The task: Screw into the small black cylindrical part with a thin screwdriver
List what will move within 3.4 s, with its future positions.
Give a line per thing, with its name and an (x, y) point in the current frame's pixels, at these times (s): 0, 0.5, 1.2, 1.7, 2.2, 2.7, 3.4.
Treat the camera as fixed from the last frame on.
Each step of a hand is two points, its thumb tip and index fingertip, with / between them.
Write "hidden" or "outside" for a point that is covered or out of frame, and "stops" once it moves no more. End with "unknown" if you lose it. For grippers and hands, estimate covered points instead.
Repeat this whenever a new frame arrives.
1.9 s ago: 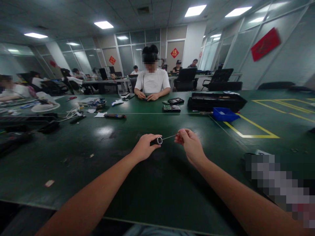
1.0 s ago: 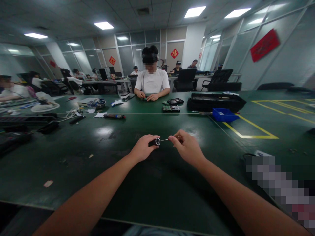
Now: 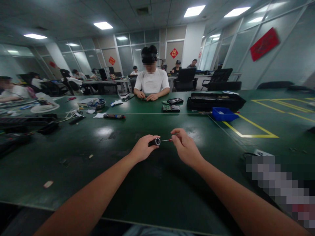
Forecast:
small round end cap: (158, 142) (159, 141) (159, 142) (159, 143) (161, 154) (161, 154) hidden
left hand: (158, 146)/(161, 137) (158, 145)/(163, 137) (158, 146)/(162, 138) (158, 148)/(162, 139) (156, 140)/(157, 131) (161, 149)/(163, 149) (153, 134)/(155, 138)
right hand: (173, 135)/(170, 135) (180, 130)/(177, 134) (174, 132)/(172, 135) (177, 131)/(175, 135) stops

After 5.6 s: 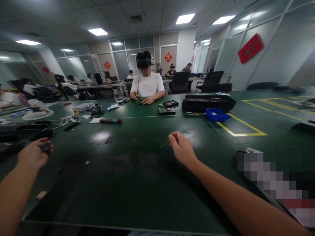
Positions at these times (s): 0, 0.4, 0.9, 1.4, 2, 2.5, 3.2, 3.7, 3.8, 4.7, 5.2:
small black cylindrical part: hidden (105, 132) (153, 144) (152, 149) (152, 146) stops
right hand: (170, 135)/(169, 139) (170, 135)/(169, 138) (170, 135)/(169, 138) (168, 137)/(167, 139) (169, 136)/(168, 139) (169, 136)/(168, 136) (170, 134)/(169, 136) (166, 137)/(174, 147) (166, 136)/(174, 147) (166, 140)/(164, 141) (166, 140)/(164, 140)

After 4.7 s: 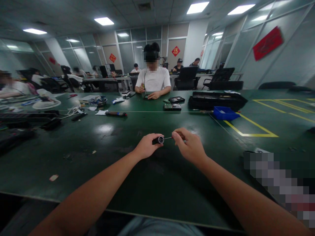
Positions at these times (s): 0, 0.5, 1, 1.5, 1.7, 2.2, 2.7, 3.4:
right hand: (175, 135)/(173, 136) (175, 135)/(172, 134) (178, 129)/(175, 131) (182, 128)/(180, 131) (179, 128)/(177, 131) (183, 128)/(179, 130) (180, 130)/(178, 133) (180, 130)/(177, 133)

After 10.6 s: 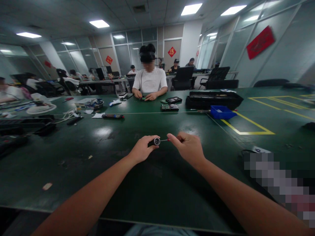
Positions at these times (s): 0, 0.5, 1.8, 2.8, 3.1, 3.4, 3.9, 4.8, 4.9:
right hand: (170, 135)/(178, 146) (168, 138)/(172, 141) (175, 130)/(172, 132) (172, 132)/(171, 133) (172, 132)/(171, 134) (176, 131)/(174, 133) stops

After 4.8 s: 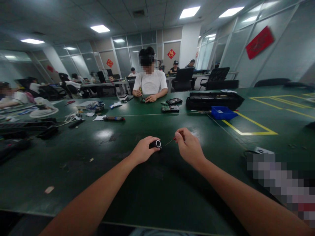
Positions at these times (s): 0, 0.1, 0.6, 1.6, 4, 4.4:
small black cylindrical part: (155, 144) (154, 142) (153, 144) (102, 133) hidden hidden
left hand: (160, 148)/(161, 140) (158, 146)/(159, 137) (159, 144)/(159, 142) (103, 125)/(106, 126) unknown

